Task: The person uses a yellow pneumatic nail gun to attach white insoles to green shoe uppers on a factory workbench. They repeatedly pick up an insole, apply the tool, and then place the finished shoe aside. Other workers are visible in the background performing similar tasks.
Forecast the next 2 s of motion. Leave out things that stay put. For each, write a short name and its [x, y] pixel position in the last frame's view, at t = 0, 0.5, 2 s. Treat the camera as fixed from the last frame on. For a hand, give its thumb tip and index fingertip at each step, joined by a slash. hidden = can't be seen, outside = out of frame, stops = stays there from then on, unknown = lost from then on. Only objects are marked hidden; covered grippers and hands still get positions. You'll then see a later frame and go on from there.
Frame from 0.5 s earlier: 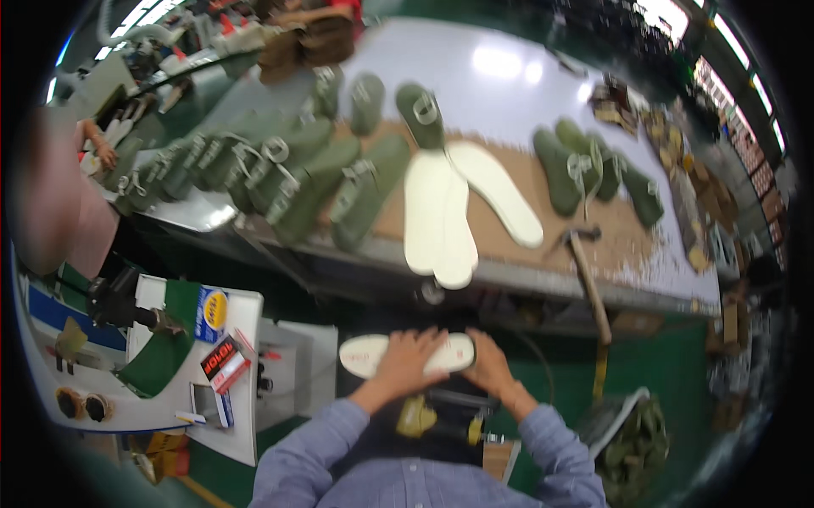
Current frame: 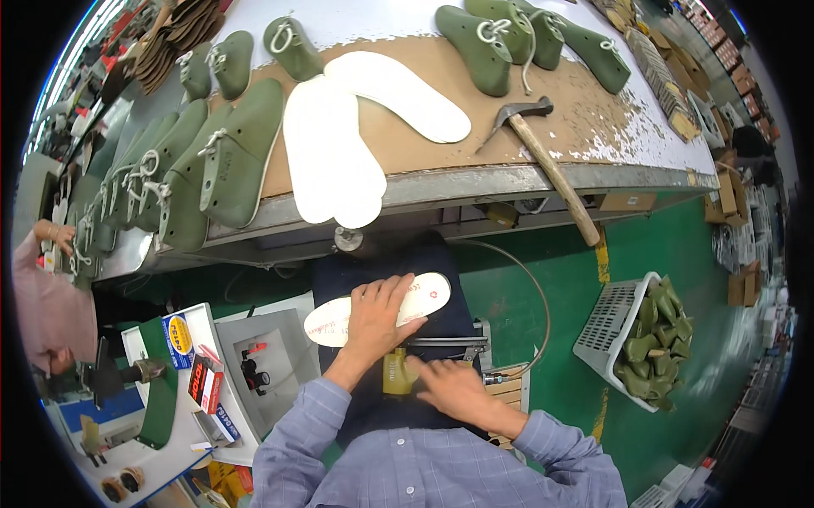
yellow pneumatic nail gun: [402, 370] [478, 349] [363, 371]
left hand: [421, 321]/[410, 276] [416, 322]/[407, 276] [363, 344]/[339, 305]
right hand: [422, 389]/[417, 359] [477, 380]/[471, 351] [381, 407]/[388, 351]

